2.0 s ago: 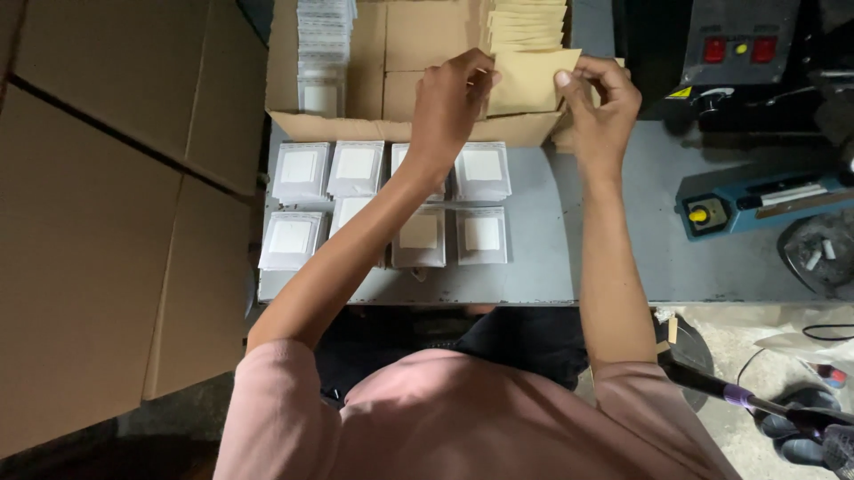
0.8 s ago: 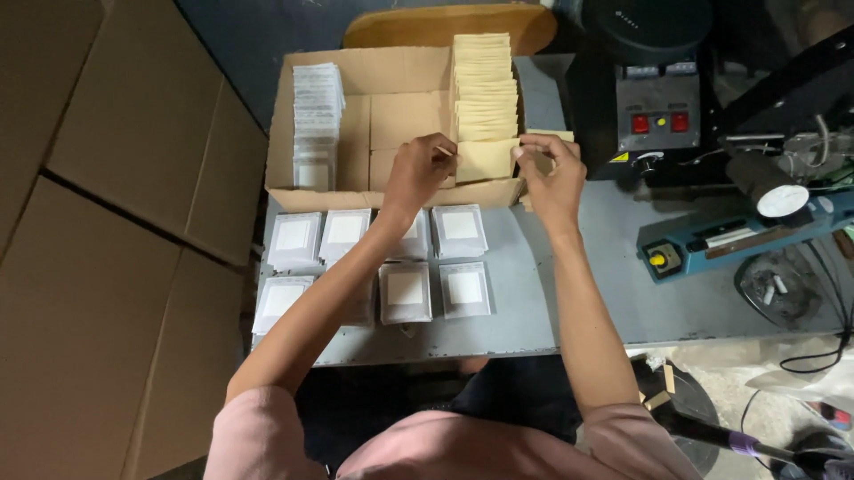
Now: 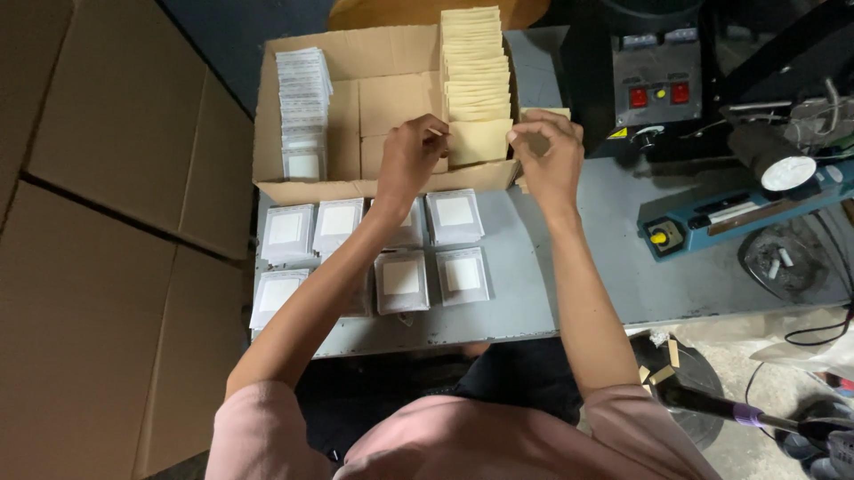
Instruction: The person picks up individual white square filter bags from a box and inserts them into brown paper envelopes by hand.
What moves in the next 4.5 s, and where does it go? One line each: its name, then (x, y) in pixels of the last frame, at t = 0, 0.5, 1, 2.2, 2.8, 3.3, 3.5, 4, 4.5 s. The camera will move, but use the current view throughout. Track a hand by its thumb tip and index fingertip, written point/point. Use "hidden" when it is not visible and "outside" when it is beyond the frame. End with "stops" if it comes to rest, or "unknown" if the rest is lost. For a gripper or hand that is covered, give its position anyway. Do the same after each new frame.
brown paper envelope: (542, 140) (542, 140) (544, 137) (537, 120) (498, 119) (483, 145) (476, 136) (476, 132) (482, 140)
left hand: (442, 140)/(450, 133) (444, 138)/(442, 121) (449, 137)/(444, 127) (509, 174)/(496, 150) (465, 150)/(453, 142) (458, 157)/(436, 122) (450, 151)/(425, 122) (435, 149)/(430, 143) (466, 182)/(436, 196)
right hand: (513, 132)/(516, 129) (547, 134)/(545, 120) (531, 165)/(558, 131) (563, 116)/(575, 93) (512, 140)/(523, 128) (508, 142)/(515, 152) (538, 133)/(536, 87) (504, 147)/(510, 124) (477, 166)/(482, 133)

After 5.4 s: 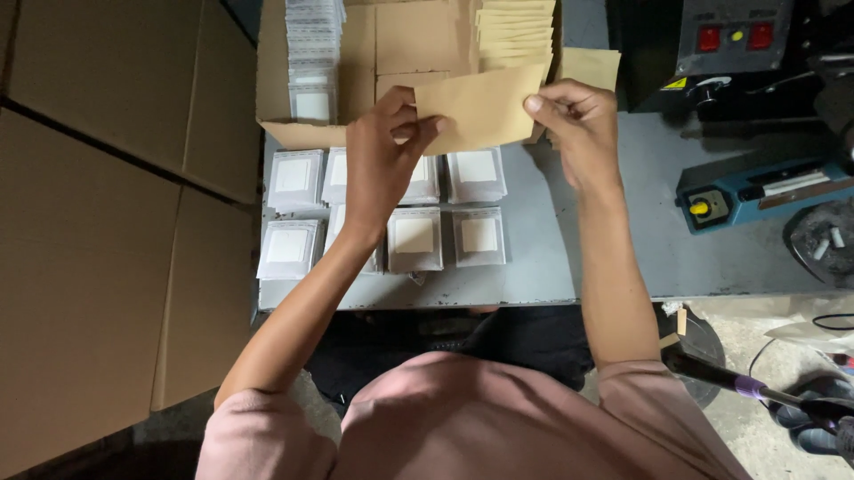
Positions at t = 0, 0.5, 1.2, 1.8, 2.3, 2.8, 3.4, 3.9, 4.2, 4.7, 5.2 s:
brown paper envelope: (478, 109) (473, 110) (475, 104) (485, 95) (493, 95) (495, 96) (485, 112) (429, 106) (416, 118) (406, 125) (386, 129)
left hand: (451, 120)/(422, 122) (441, 120)/(415, 121) (449, 114)/(420, 114) (448, 113)/(430, 102) (454, 109)/(430, 114) (461, 138)/(447, 95) (427, 112)/(432, 110) (424, 133)/(338, 75) (434, 135)/(339, 68) (434, 130)/(332, 82) (404, 128)/(319, 93)
right hand: (528, 100)/(532, 103) (518, 108)/(546, 82) (526, 104)/(532, 89) (533, 101)/(535, 95) (546, 98)/(534, 91) (547, 89)/(532, 97) (514, 120)/(510, 93) (438, 179)/(457, 118) (433, 190)/(445, 129) (439, 178)/(444, 132) (503, 200)/(503, 192)

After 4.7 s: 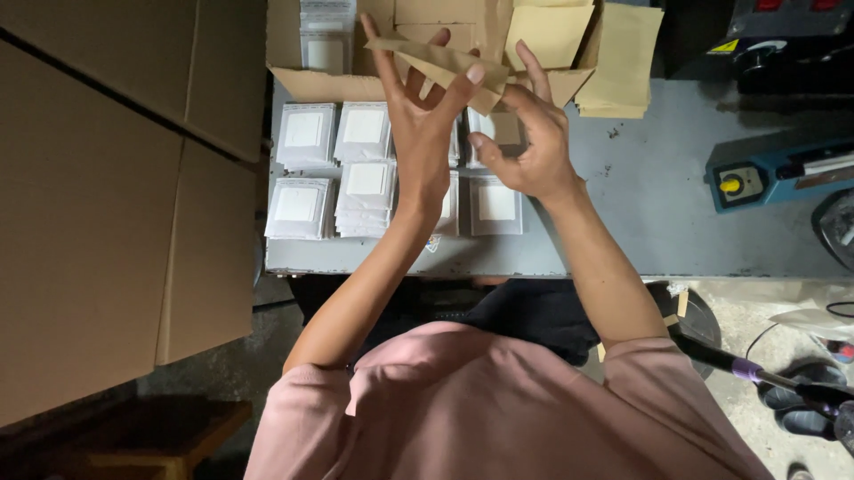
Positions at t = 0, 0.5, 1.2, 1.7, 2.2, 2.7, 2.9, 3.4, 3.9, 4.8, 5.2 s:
brown paper envelope: (442, 68) (421, 70) (430, 85) (455, 103) (436, 98) (417, 85) (404, 69) (395, 81) (401, 77) (375, 6) (363, 1)
small bunch of white square filter bags: (495, 204) (495, 204) (495, 204) (495, 204) (495, 204) (495, 204) (495, 204) (501, 202) (516, 206) outside outside
left hand: (478, 71)/(360, 15) (448, 64)/(345, 27) (459, 85)/(364, 43) (477, 119)/(387, 38) (460, 97)/(376, 39) (431, 82)/(371, 48) (419, 67)/(355, 38) (409, 75)/(351, 44) (410, 73)/(359, 49) outside outside
right hand: (472, 131)/(481, 80) (537, 160)/(536, 152) (511, 158)/(524, 131) (478, 163)/(489, 155) (458, 160)/(499, 171) (509, 137)/(514, 110) (511, 188)/(531, 153) (480, 226)/(540, 171) (491, 231)/(531, 189) outside outside

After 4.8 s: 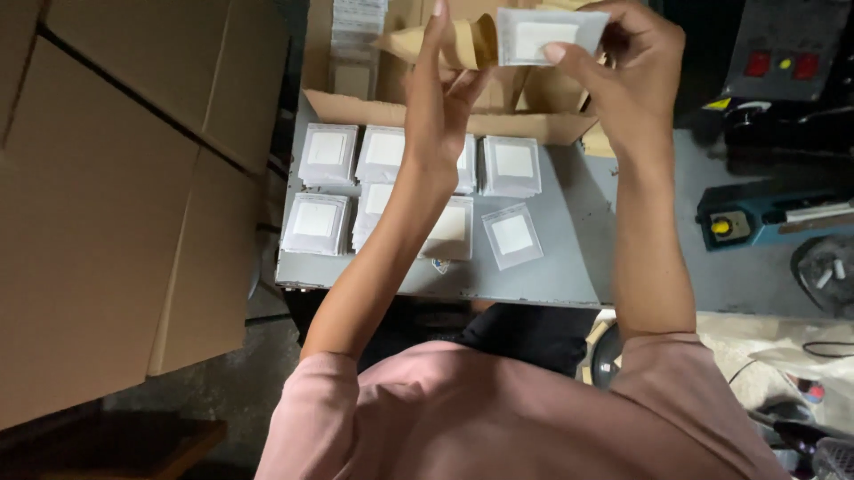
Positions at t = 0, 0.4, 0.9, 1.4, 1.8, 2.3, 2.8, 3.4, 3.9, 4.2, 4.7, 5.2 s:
brown paper envelope: (440, 44) (427, 37) (417, 29) (421, 24) (437, 36) (445, 32) (522, 60) (486, 161) (472, 88) (474, 87) (553, 53) (570, 74)
small bunch of white square filter bags: (548, 37) (513, 25) (503, 30) (489, 24) hidden hidden hidden hidden hidden hidden hidden hidden
left hand: (441, 14)/(455, 4) (424, 2)/(445, 5) outside/(385, 37) outside/(385, 32) (467, 4)/(401, 36) outside (505, 33)/(510, 43) (466, 122)/(449, 151) (475, 127)/(465, 113) (483, 142)/(467, 114) (518, 41)/(514, 39) (535, 67)/(542, 62)
right hand: (553, 41)/(575, 33) (522, 33)/(537, 17) (500, 34)/(515, 26) (482, 42)/(499, 11) (501, 52)/(489, 2) (472, 73)/outside (514, 39)/(526, 38) (494, 124)/(515, 132) (503, 131)/(492, 98) (511, 133)/(498, 107) unknown

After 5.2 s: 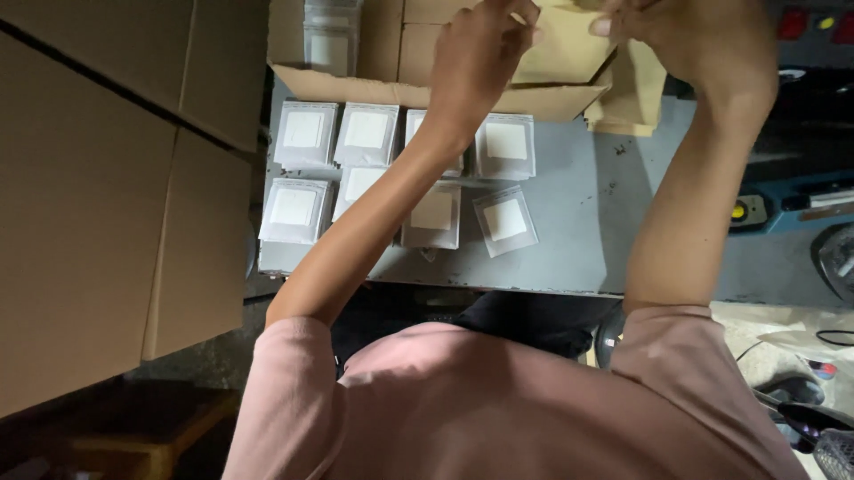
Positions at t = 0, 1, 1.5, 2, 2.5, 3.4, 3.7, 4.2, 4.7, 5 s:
brown paper envelope: (631, 85) (631, 85) (631, 85) (631, 85) (631, 85) (644, 94) (682, 84) (537, 101) (472, 87) (462, 97)
left hand: (519, 36)/(525, 30) (507, 51)/(509, 52) (503, 62)/(502, 40) (480, 64)/(470, 85) (485, 81)/(477, 70) (483, 87)/(475, 80) (487, 91)/(488, 72) (496, 101)/(497, 67) (442, 115)/(426, 99) (431, 120)/(423, 98)
right hand: (603, 17)/(618, 22) (594, 20)/(590, 26) (623, 4)/(629, 3) (671, 35)/(661, 40) (638, 98)/(668, 110) (681, 101)/(672, 108) (719, 100)/(704, 104) (578, 84)/(592, 99) (506, 98)/(536, 48) (501, 104)/(545, 76)

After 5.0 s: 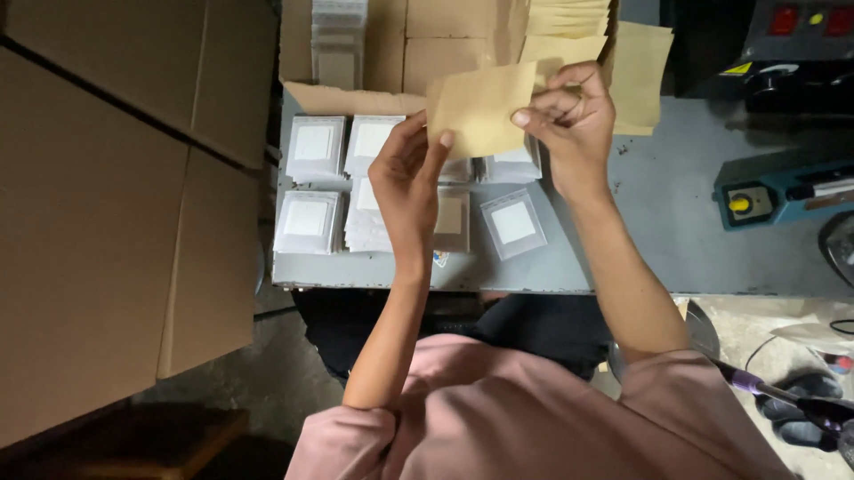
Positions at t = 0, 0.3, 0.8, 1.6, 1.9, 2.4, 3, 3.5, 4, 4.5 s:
brown paper envelope: (479, 112) (464, 132) (480, 135) (494, 116) (494, 120) (488, 125) (485, 142) (495, 108) (467, 135) (444, 147)
left hand: (448, 135)/(438, 115) (436, 150)/(427, 138) (449, 145)/(443, 131) (458, 134)/(461, 116) (456, 130)/(459, 117) (456, 149)/(446, 121) (449, 141)/(455, 135) (478, 151)/(413, 102) (482, 145)/(393, 89) (439, 150)/(386, 111)
right hand: (510, 117)/(552, 90) (495, 132)/(530, 115) (496, 130)/(514, 127) (521, 109)/(527, 113) (536, 114)/(531, 111) (535, 111)/(531, 127) (529, 116)/(529, 135) (535, 124)/(537, 127) (486, 185)/(483, 156) (536, 134)/(528, 123)

